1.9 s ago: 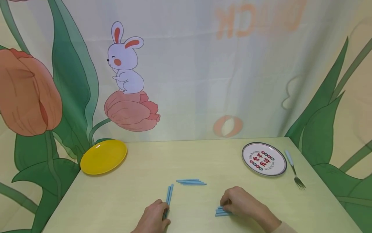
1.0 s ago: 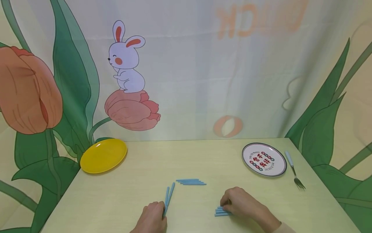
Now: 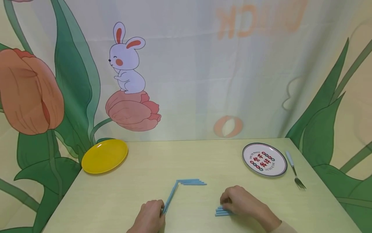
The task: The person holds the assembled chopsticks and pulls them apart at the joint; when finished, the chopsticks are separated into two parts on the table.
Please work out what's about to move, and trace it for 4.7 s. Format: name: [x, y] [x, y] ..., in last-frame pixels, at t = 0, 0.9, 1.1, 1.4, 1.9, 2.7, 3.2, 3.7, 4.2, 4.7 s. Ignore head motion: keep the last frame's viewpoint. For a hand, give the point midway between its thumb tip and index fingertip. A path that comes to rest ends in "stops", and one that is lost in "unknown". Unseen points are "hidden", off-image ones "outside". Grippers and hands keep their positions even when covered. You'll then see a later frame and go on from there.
blue chopstick handle half: [173, 192] [178, 190] [179, 187] [181, 185] [188, 186] [195, 186] [199, 186] [202, 185] stops
blue chopstick tip half: [163, 212] [164, 205] [165, 202] [167, 198] [170, 197] [175, 193] [178, 190] [181, 187] [185, 184] [187, 183]
left hand: [165, 205] [168, 199] [168, 197] [168, 194] [172, 192] [177, 188] [179, 184] [182, 181] [186, 178] [188, 178]
right hand: [218, 199] [217, 186] [216, 184] [215, 181] [214, 177] [210, 174] [207, 174] [205, 174] [204, 174] [202, 175]

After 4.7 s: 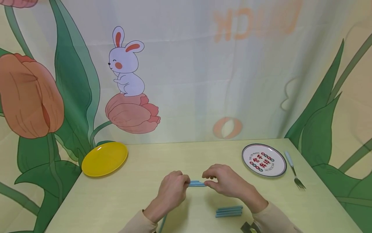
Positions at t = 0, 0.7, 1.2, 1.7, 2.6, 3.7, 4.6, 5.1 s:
blue chopstick handle half: [203, 185] [204, 182] [204, 178] [211, 177] [224, 176] [223, 181] stops
blue chopstick tip half: [187, 184] [189, 182] [190, 178] [164, 170] [171, 171] [176, 169] stops
left hand: [188, 179] [190, 176] [192, 174] [162, 167] [172, 168] [177, 166] stops

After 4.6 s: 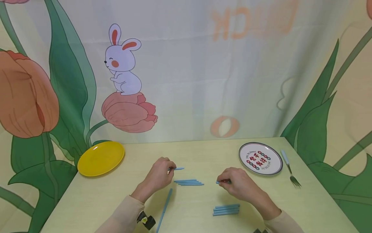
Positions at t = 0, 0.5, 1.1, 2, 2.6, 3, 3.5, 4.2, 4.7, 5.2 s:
blue chopstick handle half: [221, 183] [222, 182] [222, 186] [221, 187] [221, 189] [221, 190] [220, 192] [220, 193] [220, 194] [219, 196]
blue chopstick tip half: [176, 169] [176, 169] [178, 170] [180, 171] [181, 171] [181, 173] [183, 175] [186, 178] stops
left hand: [176, 165] [177, 166] [178, 166] [179, 167] [180, 167] [180, 168] [182, 170] [184, 172] stops
right hand: [216, 179] [215, 180] [216, 182] [215, 183] [215, 185] [215, 186] [214, 188] [214, 189] stops

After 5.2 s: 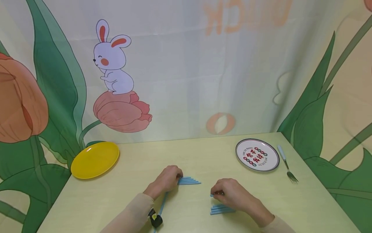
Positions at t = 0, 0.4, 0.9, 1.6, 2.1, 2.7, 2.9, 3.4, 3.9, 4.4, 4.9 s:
left hand: [182, 173] [182, 173] [182, 173] [181, 172] [179, 174] [176, 181] [175, 182] [174, 186] [173, 191] [171, 196] [171, 199]

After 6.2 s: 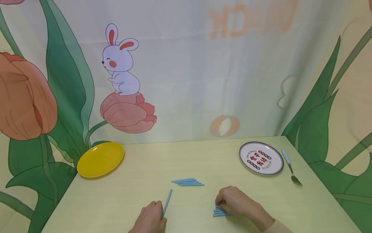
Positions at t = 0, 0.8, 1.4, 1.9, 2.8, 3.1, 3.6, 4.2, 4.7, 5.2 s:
blue two-piece chopstick: [165, 210] [164, 208] [163, 208] [163, 204] [167, 198] [170, 196] [175, 193] [177, 190] [180, 190] [183, 189]
left hand: [166, 209] [165, 209] [163, 207] [164, 201] [168, 193] [170, 191] [173, 187] [176, 184] [178, 182] [181, 179]
right hand: [215, 200] [215, 200] [215, 199] [215, 195] [213, 187] [211, 184] [210, 181] [206, 178] [204, 176] [201, 176]

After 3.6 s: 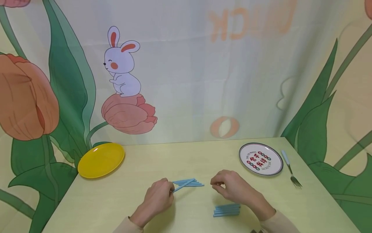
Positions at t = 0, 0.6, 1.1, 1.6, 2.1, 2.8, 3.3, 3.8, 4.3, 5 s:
blue two-piece chopstick: [176, 190] [179, 186] [183, 185] [186, 184] [190, 183] [193, 183] [194, 183] [195, 183] [194, 183] [191, 183]
left hand: [173, 187] [176, 184] [178, 183] [181, 180] [185, 179] [188, 180] [190, 180] [191, 180] [189, 181] [185, 182]
right hand: [210, 181] [206, 178] [204, 176] [201, 176] [200, 177] [199, 178] stops

